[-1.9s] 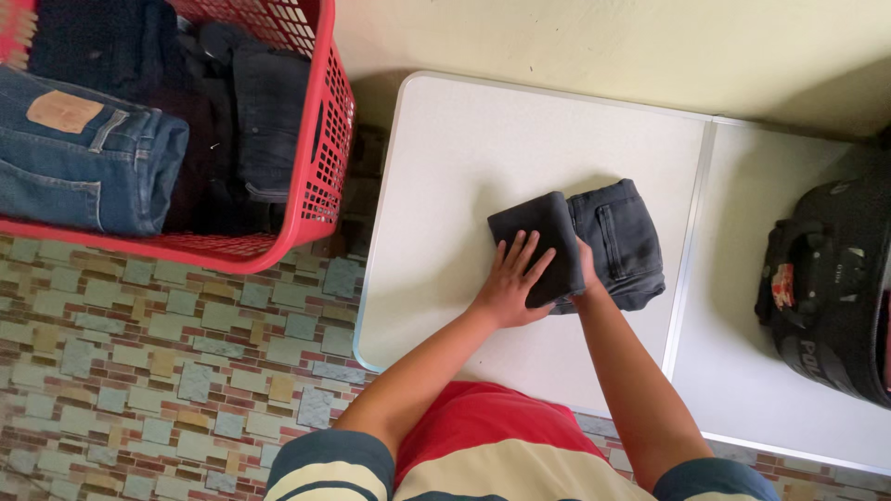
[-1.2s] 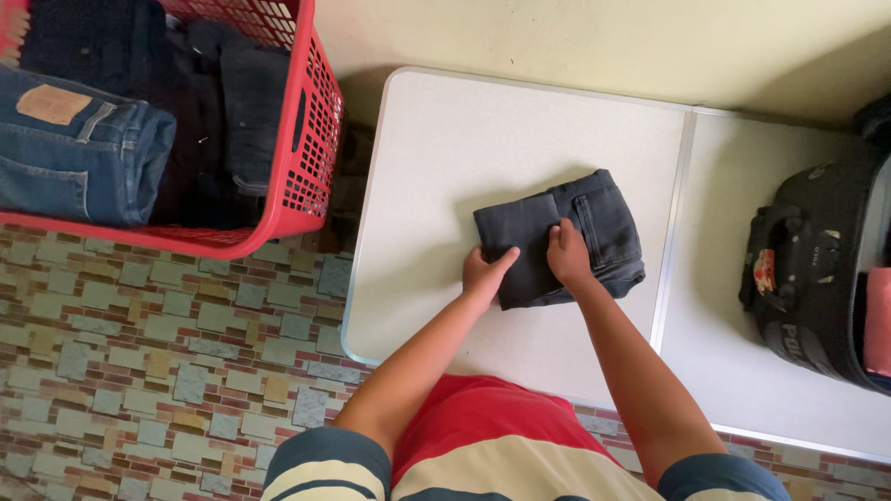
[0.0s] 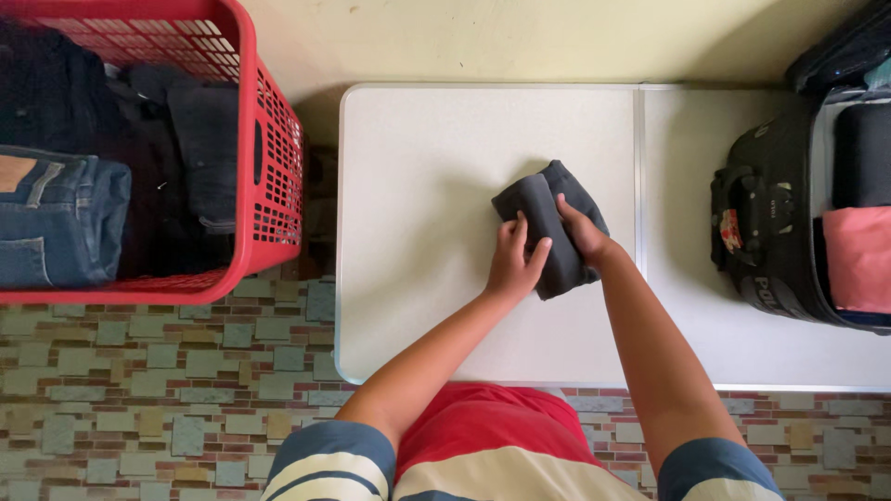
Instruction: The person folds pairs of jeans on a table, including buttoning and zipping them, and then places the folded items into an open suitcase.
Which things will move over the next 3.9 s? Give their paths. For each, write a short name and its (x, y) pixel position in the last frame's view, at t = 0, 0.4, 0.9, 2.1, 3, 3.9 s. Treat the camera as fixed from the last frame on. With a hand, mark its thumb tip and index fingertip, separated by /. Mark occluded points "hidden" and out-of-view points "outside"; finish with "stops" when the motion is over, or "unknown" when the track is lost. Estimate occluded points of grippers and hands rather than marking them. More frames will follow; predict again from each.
dark gray jeans: (548, 230) (558, 225) (572, 229) (509, 257) (535, 264) (534, 266)
left hand: (548, 244)/(522, 211) (573, 230)/(537, 209) (558, 233)/(526, 217) (466, 258)/(440, 254) (434, 238)/(389, 223) (429, 250)/(389, 230)
right hand: (559, 197)/(532, 223) (574, 185)/(546, 207) (583, 212)/(563, 221) (496, 239)/(491, 204) (655, 200)/(627, 218) (445, 239)/(439, 202)

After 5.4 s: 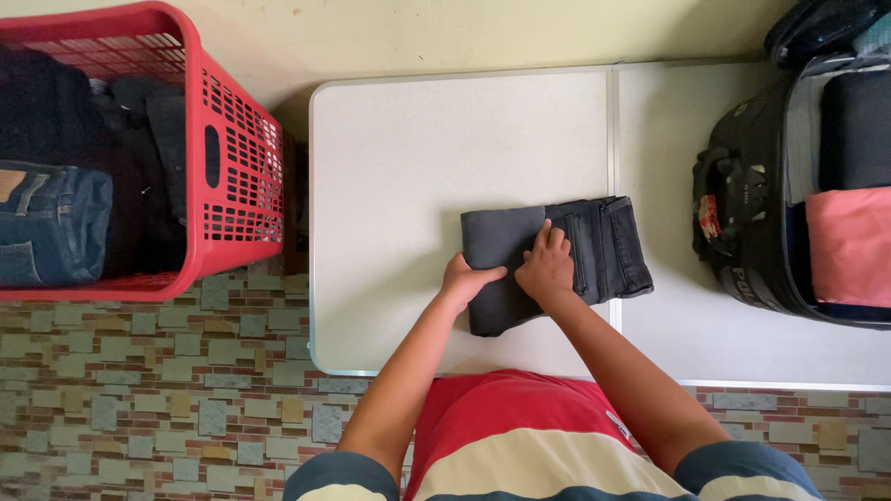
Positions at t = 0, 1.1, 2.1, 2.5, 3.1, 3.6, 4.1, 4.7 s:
dark gray jeans: (555, 262) (635, 262) (558, 277) (544, 298) (654, 353) outside outside outside
left hand: (504, 266)/(484, 254) (653, 295)/(641, 256) (532, 262)/(513, 256) (504, 241)/(496, 246) (533, 256)/(553, 263) (827, 276)/(809, 262) outside (814, 208)/(776, 214)
right hand: (526, 255)/(551, 222) (624, 222)/(643, 187) (584, 250)/(598, 269) (613, 262)/(590, 283) (692, 285)/(659, 289) outside outside outside

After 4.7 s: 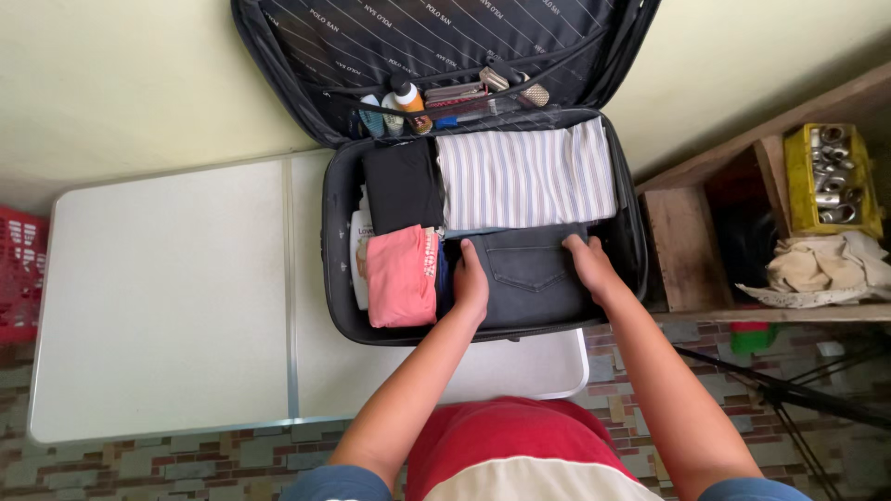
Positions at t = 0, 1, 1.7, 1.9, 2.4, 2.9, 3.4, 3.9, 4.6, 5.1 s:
dark gray jeans: (529, 276) (518, 276) (520, 272) (518, 274) (514, 279) (482, 308) (482, 308) (482, 308) hidden hidden
left hand: (465, 240)/(474, 247) (518, 289)/(502, 246) unknown
right hand: (569, 238)/(578, 238) (529, 307)/(522, 246) (530, 309)/(525, 247) (529, 311)/(523, 249) (526, 307)/(520, 244) (502, 269)/(518, 252) (430, 261)/(442, 235) (450, 257)/(460, 233) (227, 313)/(232, 278) (28, 366)/(38, 333)

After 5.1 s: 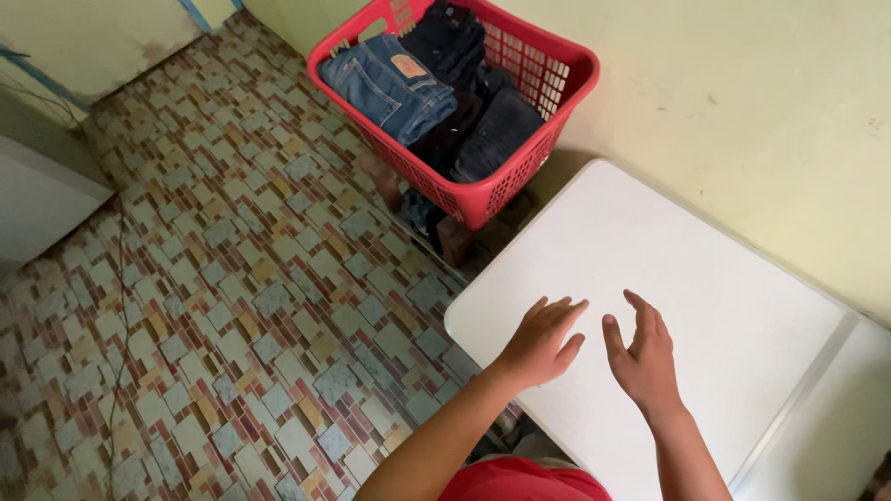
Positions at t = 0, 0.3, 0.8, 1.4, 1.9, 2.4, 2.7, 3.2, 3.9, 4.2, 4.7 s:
blue jeans with tan patch: (390, 88) (390, 88) (390, 88) (397, 82) (418, 95) (494, 125) (560, 167) (612, 248) (680, 324) (660, 335) (600, 398)
left hand: (582, 339)/(587, 304) (558, 330)/(568, 311) (521, 168)/(524, 163) (459, 109)/(443, 90) (449, 134)/(438, 123) (510, 218)/(505, 191) (565, 261)/(553, 256) (694, 419)/(689, 420) (607, 356)/(615, 352) (598, 366)/(600, 365) (601, 417)/(617, 399)
right hand: (607, 320)/(626, 296) (577, 287)/(577, 280) (555, 173)/(553, 178) (488, 85)/(495, 93) (433, 69)/(464, 77) (513, 68)/(520, 101) (641, 157)/(660, 198) (764, 299)/(790, 318) (665, 423)/(706, 409) (658, 448)/(671, 419) (718, 498)/(707, 487)

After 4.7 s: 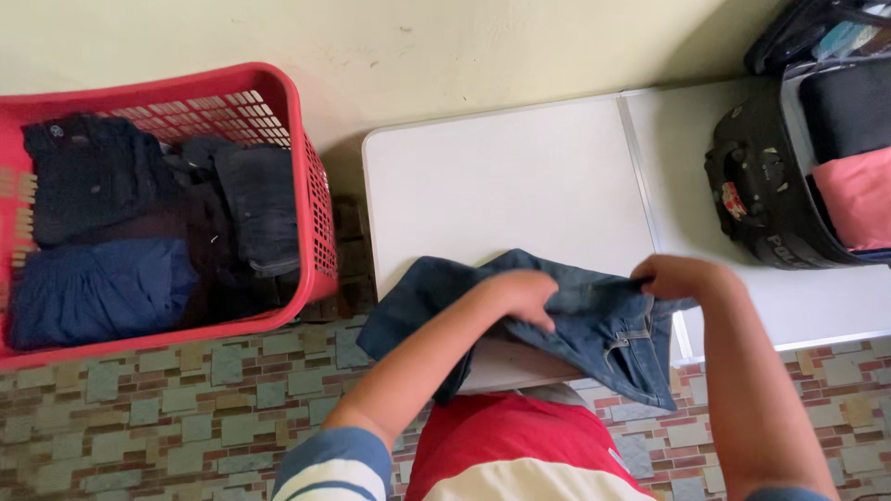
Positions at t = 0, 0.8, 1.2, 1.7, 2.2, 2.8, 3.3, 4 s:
blue jeans with tan patch: (536, 313) (528, 246) (533, 248) (548, 249) (547, 236) (535, 229) (523, 234) (512, 240)
left hand: (549, 331)/(545, 305) (534, 281)/(538, 271) (565, 357)/(549, 347) (500, 270)/(502, 242) (420, 253)/(428, 224) (488, 281)/(486, 250) (494, 336)/(461, 306) (481, 305)/(441, 266)
right hand: (646, 294)/(636, 291) (546, 281)/(552, 248) (546, 235)/(546, 204) (535, 297)/(557, 268) (605, 290)/(595, 277) (534, 268)/(565, 235) (534, 304)/(534, 265) (540, 304)/(544, 252)

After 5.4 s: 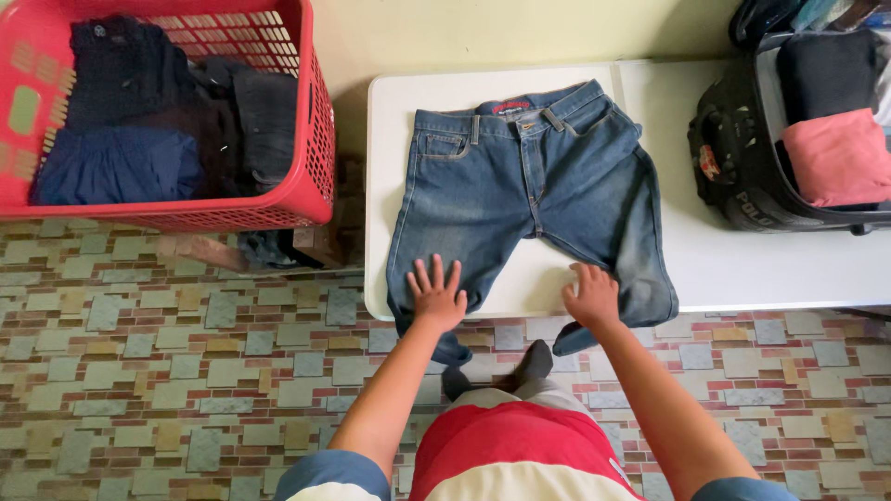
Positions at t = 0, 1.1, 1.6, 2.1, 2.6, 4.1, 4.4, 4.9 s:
blue jeans with tan patch: (529, 202) (523, 203) (525, 202) (524, 207) (519, 210) stops
left hand: (463, 293)/(455, 263) (504, 157)/(500, 159) (519, 152)/(516, 151) (512, 160)/(513, 152) (522, 194)/(522, 178) (521, 217)/(521, 216) stops
right hand: (568, 287)/(575, 266) (530, 148)/(532, 152) (527, 149)/(535, 151) (517, 156)/(522, 151) (578, 170)/(572, 171) (536, 216)/(531, 216) (529, 213)/(533, 218) (529, 220)/(526, 229)

